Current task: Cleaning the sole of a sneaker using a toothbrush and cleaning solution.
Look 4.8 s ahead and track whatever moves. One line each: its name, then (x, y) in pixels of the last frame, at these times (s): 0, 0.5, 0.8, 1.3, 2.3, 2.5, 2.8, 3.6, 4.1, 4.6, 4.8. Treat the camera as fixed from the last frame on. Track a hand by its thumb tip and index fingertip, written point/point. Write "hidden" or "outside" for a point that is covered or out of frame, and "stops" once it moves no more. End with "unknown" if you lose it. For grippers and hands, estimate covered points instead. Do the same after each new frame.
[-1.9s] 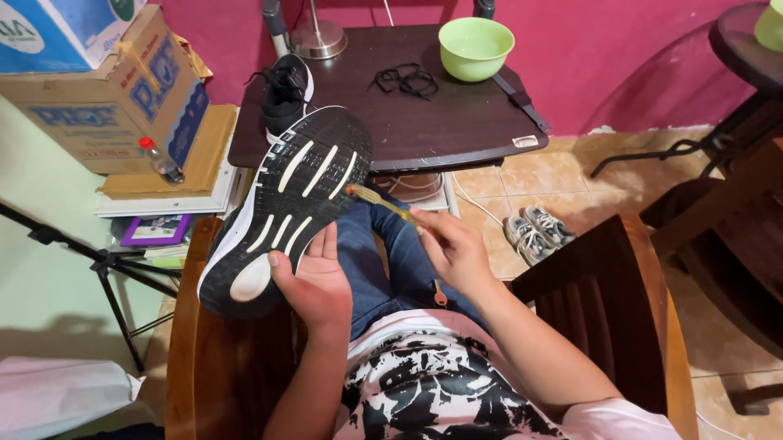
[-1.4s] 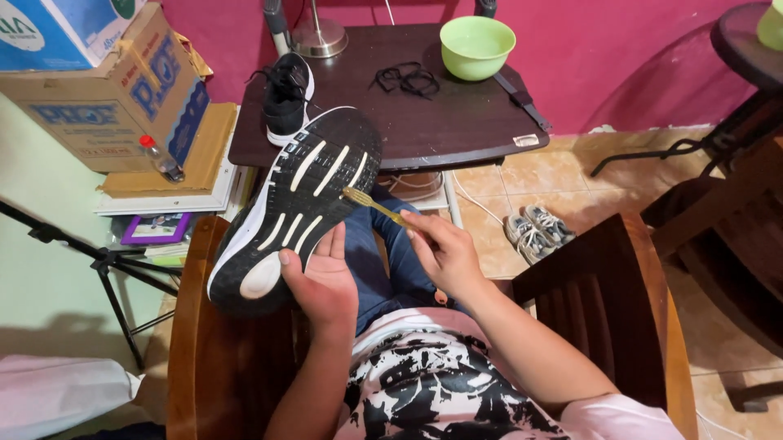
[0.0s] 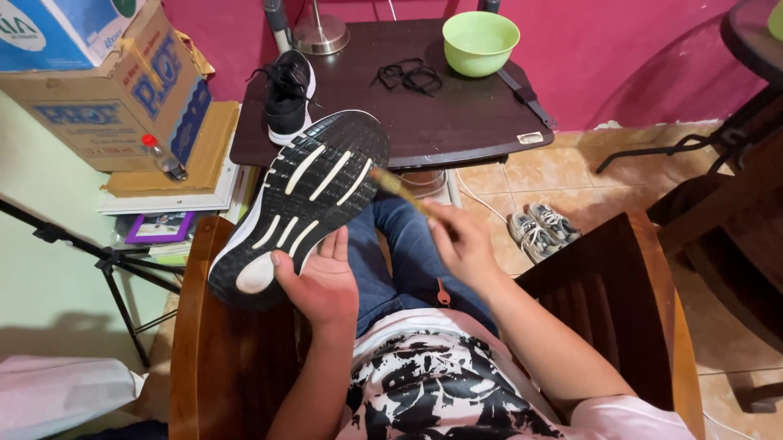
black sneaker with white sole: (301, 208) (298, 210) (298, 213) (299, 220) (312, 220) (305, 219) (309, 219) (290, 217) (302, 215) (309, 214) (312, 216)
yellow toothbrush: (407, 197) (380, 231) (375, 218) (383, 215) (391, 204) (375, 220) (375, 220) (383, 227) (387, 226) (378, 228) (377, 225)
left hand: (276, 256)/(294, 225) (284, 250)/(294, 213) (289, 256)/(294, 223) (293, 257)/(296, 222) (315, 250)/(312, 218) (310, 251)/(309, 221) (310, 250)/(309, 219) (282, 257)/(288, 221) (300, 262)/(307, 231) (300, 253)/(307, 223) (308, 254)/(315, 224)
right hand: (426, 221)/(420, 206) (410, 251)/(400, 239) (405, 235)/(392, 221) (418, 239)/(407, 224) (417, 231)/(407, 214) (408, 242)/(396, 231) (401, 236)/(390, 222) (409, 245)/(397, 232) (409, 242)/(399, 228) (403, 246)/(394, 233) (401, 248)/(390, 234)

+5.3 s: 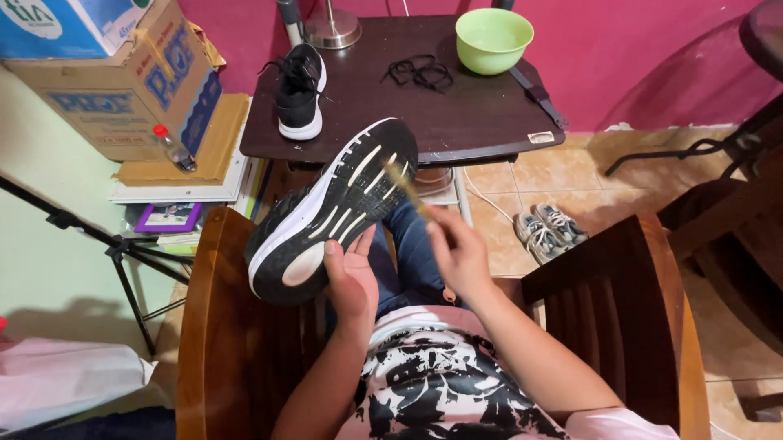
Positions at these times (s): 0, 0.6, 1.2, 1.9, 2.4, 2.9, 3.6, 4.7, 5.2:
black sneaker with white sole: (332, 211) (338, 211) (311, 202) (337, 205) (326, 200) (327, 200) (337, 208) (335, 209) (316, 201)
yellow toothbrush: (411, 193) (436, 170) (427, 182) (438, 169) (444, 171) (448, 165) (426, 172) (434, 163) (398, 204)
left hand: (330, 240)/(332, 210) (334, 240)/(329, 206) (292, 242)/(301, 210) (316, 238)/(321, 197) (295, 242)/(310, 204) (290, 241)/(310, 204) (336, 241)/(325, 204) (331, 233)/(324, 204) (314, 241)/(318, 216)
right hand: (430, 226)/(424, 211) (451, 209)/(447, 187) (451, 211)/(444, 197) (456, 201)/(450, 182) (462, 202)/(459, 184) (468, 197)/(463, 182) (448, 208)/(443, 185) (455, 200)/(448, 180) (424, 227)/(414, 210)

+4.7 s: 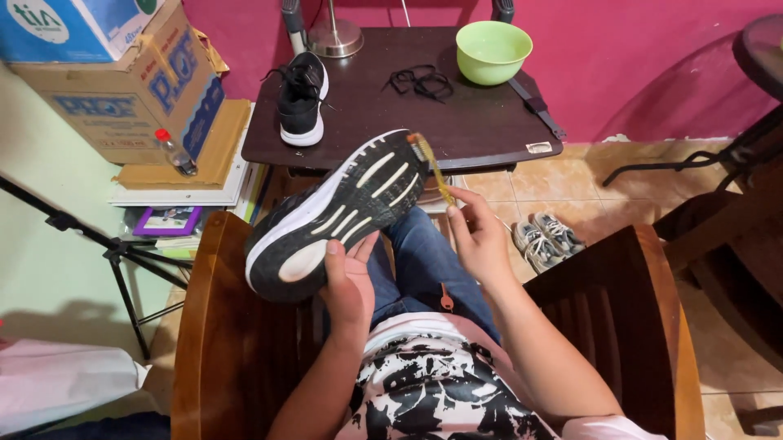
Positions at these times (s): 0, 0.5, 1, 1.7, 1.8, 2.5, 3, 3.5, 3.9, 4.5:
black sneaker with white sole: (336, 215) (318, 207) (319, 210) (330, 216) (330, 216) (350, 221) (347, 216) (344, 216) (348, 220) (355, 209)
yellow toothbrush: (436, 172) (399, 212) (393, 232) (397, 210) (393, 215) (418, 187) (422, 194) (423, 194) (413, 209) (442, 181)
left hand: (332, 239)/(326, 211) (315, 247)/(319, 222) (304, 245)/(324, 213) (340, 245)/(336, 213) (337, 245)/(333, 211) (361, 248)/(338, 217) (344, 251)/(337, 211) (338, 254)/(335, 211) (336, 256)/(338, 214) (332, 245)/(350, 213)
right hand: (455, 209)/(448, 189) (424, 235)/(415, 218) (416, 246)/(407, 234) (419, 237)/(411, 220) (415, 238)/(408, 221) (434, 220)/(428, 201) (439, 225)/(432, 205) (441, 226)/(435, 209) (433, 234)/(429, 217) (457, 213)/(453, 196)

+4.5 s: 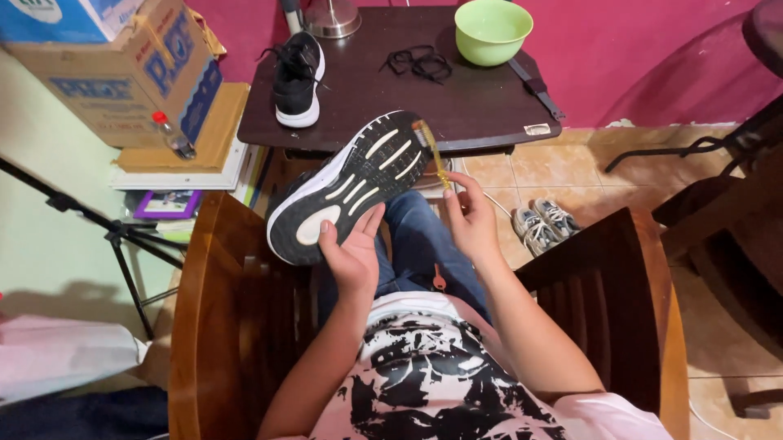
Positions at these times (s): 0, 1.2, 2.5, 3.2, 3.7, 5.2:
black sneaker with white sole: (349, 187) (363, 201) (406, 195) (437, 194) (390, 134) (407, 232)
yellow toothbrush: (437, 159) (423, 200) (542, 162) (590, 126) (495, 102) (540, 158)
left hand: (325, 222)/(343, 190) (350, 212)/(354, 211) (401, 250)/(293, 183) (417, 267)/(356, 199) (378, 216)/(302, 142) (367, 300)/(386, 315)
right hand: (451, 191)/(447, 174) (432, 225)/(429, 209) (511, 182)/(501, 168) (536, 152)/(537, 137) (509, 153)/(495, 141) (522, 182)/(484, 182)

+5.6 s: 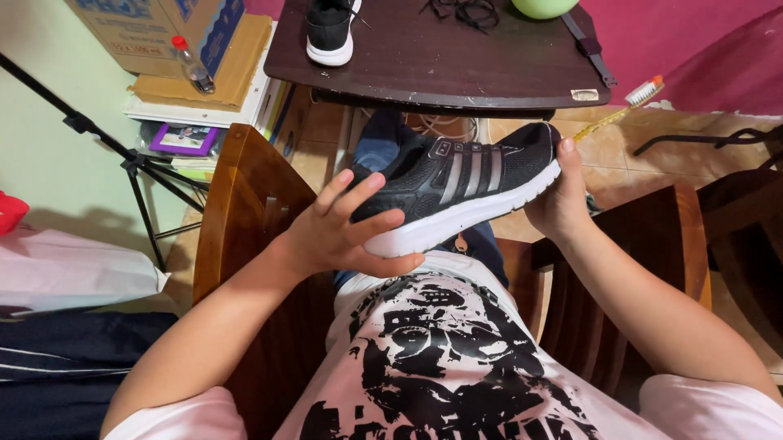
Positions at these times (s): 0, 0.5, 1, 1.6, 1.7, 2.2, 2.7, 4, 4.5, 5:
black sneaker with white sole: (453, 181) (444, 178) (436, 166) (413, 115) (406, 108) (402, 102) (399, 106) (409, 120) (429, 122) (440, 109)
yellow toothbrush: (608, 119) (599, 128) (604, 111) (503, 134) (475, 147) (435, 172) (448, 155) (427, 185) (439, 192) (464, 167)
left hand: (419, 243)/(432, 267) (418, 247)/(342, 141) (399, 222)/(346, 137) (348, 193)/(311, 144) (347, 192)/(310, 145) (341, 189)/(307, 152) (343, 182)/(308, 148) (351, 184)/(314, 145) (351, 195)/(355, 158) (342, 195)/(401, 198)
right hand: (568, 144)/(532, 139) (559, 130)/(523, 145) (583, 128)/(558, 154) (513, 176)/(512, 152) (489, 189)/(491, 159) (464, 206)/(456, 183) (465, 193)/(462, 166) (452, 210)/(444, 189) (459, 211)/(455, 195) (482, 188)/(473, 179)

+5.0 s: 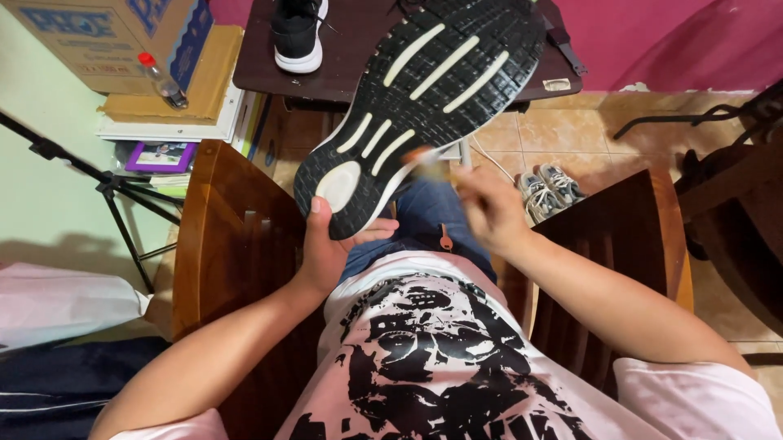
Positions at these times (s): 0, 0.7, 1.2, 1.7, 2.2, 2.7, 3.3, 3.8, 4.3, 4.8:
black sneaker with white sole: (410, 112) (372, 119) (374, 130) (387, 142) (379, 150) (384, 147) (385, 144) (382, 143) (375, 79) (391, 132)
yellow toothbrush: (440, 169) (418, 168) (414, 179) (406, 182) (433, 147) (431, 150) (411, 177) (410, 174) (476, 24) (439, 137)
left hand: (316, 207)/(379, 205) (309, 201)/(271, 161) (348, 206)/(269, 152) (351, 203)/(294, 158) (364, 205)/(295, 158) (371, 206)/(302, 163) (363, 202)/(296, 163) (365, 200)/(297, 161) (380, 120)/(302, 70) (363, 159)/(325, 159)
right hand: (460, 188)/(449, 180) (448, 198)/(440, 175) (445, 207)/(434, 186) (438, 210)/(425, 186) (448, 192)/(443, 167) (444, 202)/(436, 174) (435, 213)/(427, 190) (434, 205)/(423, 182) (485, 80)/(483, 50) (453, 170)/(450, 155)

